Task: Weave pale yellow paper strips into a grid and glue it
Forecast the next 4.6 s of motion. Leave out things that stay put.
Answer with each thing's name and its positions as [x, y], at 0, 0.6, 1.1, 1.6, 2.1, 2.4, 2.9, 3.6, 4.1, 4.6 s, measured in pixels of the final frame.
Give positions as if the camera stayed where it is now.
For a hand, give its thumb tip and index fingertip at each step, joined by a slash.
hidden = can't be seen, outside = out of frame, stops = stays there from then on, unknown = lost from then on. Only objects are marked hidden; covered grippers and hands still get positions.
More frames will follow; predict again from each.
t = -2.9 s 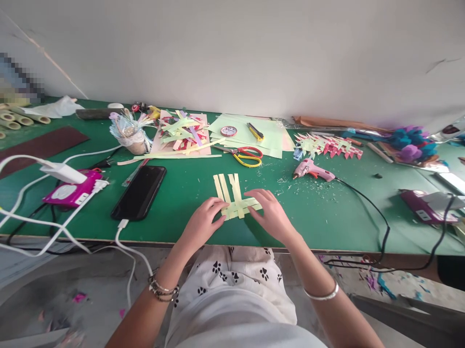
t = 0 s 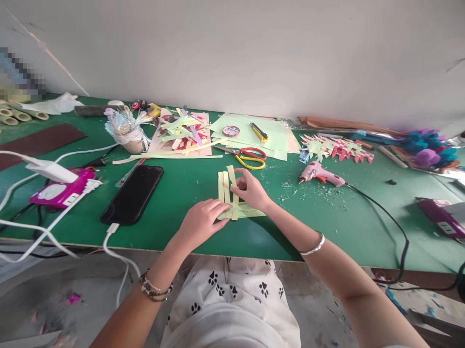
left hand: [227, 218]/[230, 210] [233, 217]/[233, 206] [235, 213]/[232, 212] [230, 208]/[232, 212] [228, 206]/[231, 211] [229, 207]/[233, 211] stops
right hand: [232, 189]/[231, 175] [242, 188]/[235, 194] [266, 211]/[257, 219] [277, 220]/[265, 228] [245, 234]/[240, 218] [248, 221]/[242, 211] [253, 218]/[248, 213] [252, 202]/[247, 207] [250, 194]/[247, 203] [252, 206]/[248, 213]

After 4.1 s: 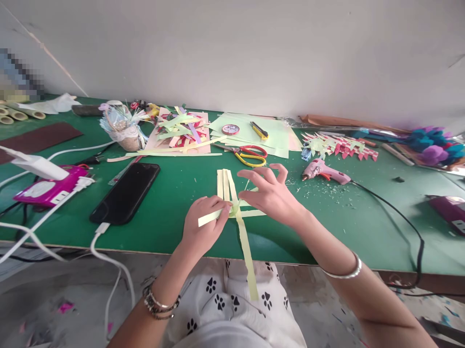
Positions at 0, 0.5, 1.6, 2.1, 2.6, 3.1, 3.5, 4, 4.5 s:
left hand: [228, 206]/[232, 209] [230, 206]/[230, 210] [230, 212]/[231, 213] [240, 216]/[229, 213] [225, 206]/[225, 216] stops
right hand: [250, 190]/[247, 201] [252, 203]/[248, 211] [244, 201]/[237, 202] [235, 195]/[228, 197] [232, 184]/[224, 172] [231, 187]/[222, 177] [234, 186]/[227, 168] [236, 184]/[233, 157] [242, 209]/[234, 196]

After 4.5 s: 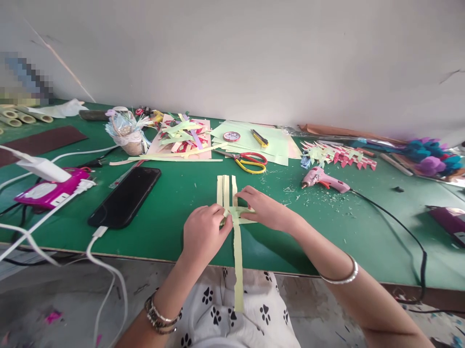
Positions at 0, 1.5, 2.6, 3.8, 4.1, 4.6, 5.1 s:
left hand: [227, 215]/[226, 219] [227, 214]/[225, 220] [226, 214]/[224, 220] [225, 205]/[219, 222] [226, 207]/[218, 226] stops
right hand: [242, 215]/[234, 202] [238, 207]/[240, 206] [239, 201]/[231, 199] [240, 261]/[228, 260] [241, 198]/[240, 210] [238, 199]/[234, 202] [236, 198]/[236, 190]

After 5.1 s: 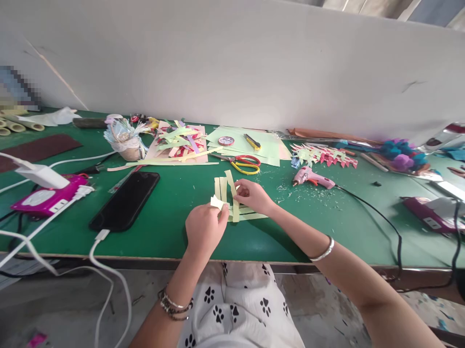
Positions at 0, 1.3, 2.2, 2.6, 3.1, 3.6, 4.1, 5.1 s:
left hand: [225, 205]/[217, 226] [226, 204]/[216, 224] [226, 204]/[216, 225] [226, 204]/[216, 225] [226, 204]/[216, 224] [226, 205]/[217, 223] [226, 205]/[218, 221] [225, 205]/[228, 201]
right hand: [234, 197]/[233, 189] [250, 199]/[240, 199] [252, 203]/[243, 202] [251, 198]/[243, 198] [249, 199]/[242, 195] [252, 189]/[241, 184] [239, 209]/[231, 191] [238, 197]/[235, 198]

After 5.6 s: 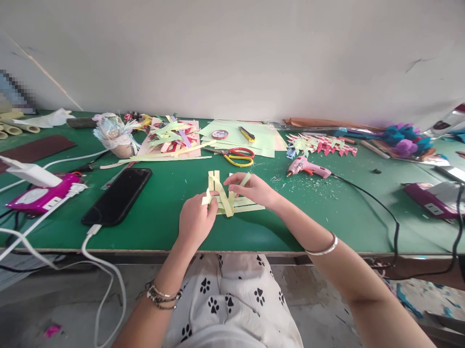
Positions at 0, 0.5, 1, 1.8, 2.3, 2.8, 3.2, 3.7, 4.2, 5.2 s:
woven pale yellow paper strips: [226, 201] [225, 201] [224, 201] [224, 201] [222, 200] [222, 201] [222, 201] [227, 202] [227, 201] [216, 204]
left hand: [214, 197]/[218, 195] [214, 198]/[218, 197] [214, 197]/[218, 196] [213, 195]/[217, 196] [211, 194]/[217, 195] [210, 194]/[217, 196] [212, 194]/[217, 197] [219, 201]/[220, 199] [221, 228]/[229, 214] [148, 182]/[131, 170]
right hand: [229, 188]/[225, 187] [238, 182]/[237, 185] [232, 203]/[232, 191] [232, 200]/[227, 182] [231, 206]/[225, 189] [228, 206]/[223, 190] [228, 204]/[225, 190] [240, 190]/[235, 190] [270, 161]/[263, 158] [228, 218]/[226, 214]

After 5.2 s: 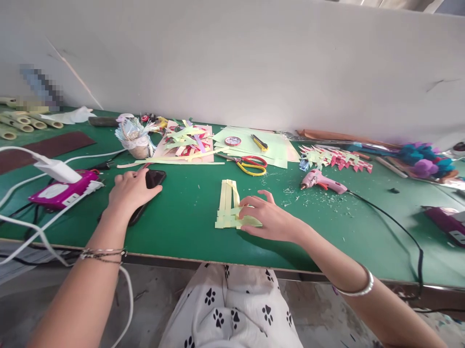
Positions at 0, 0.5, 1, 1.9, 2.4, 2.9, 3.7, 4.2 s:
left hand: [164, 184]/[147, 170] [163, 183]/[147, 168] [234, 231]/[235, 210] [232, 228]/[234, 214] [231, 227]/[234, 211] [231, 225]/[234, 209] [225, 227]/[229, 217] [222, 224]/[229, 216]
right hand: [243, 227]/[241, 223] [245, 225]/[245, 222] [239, 231]/[233, 216] stops

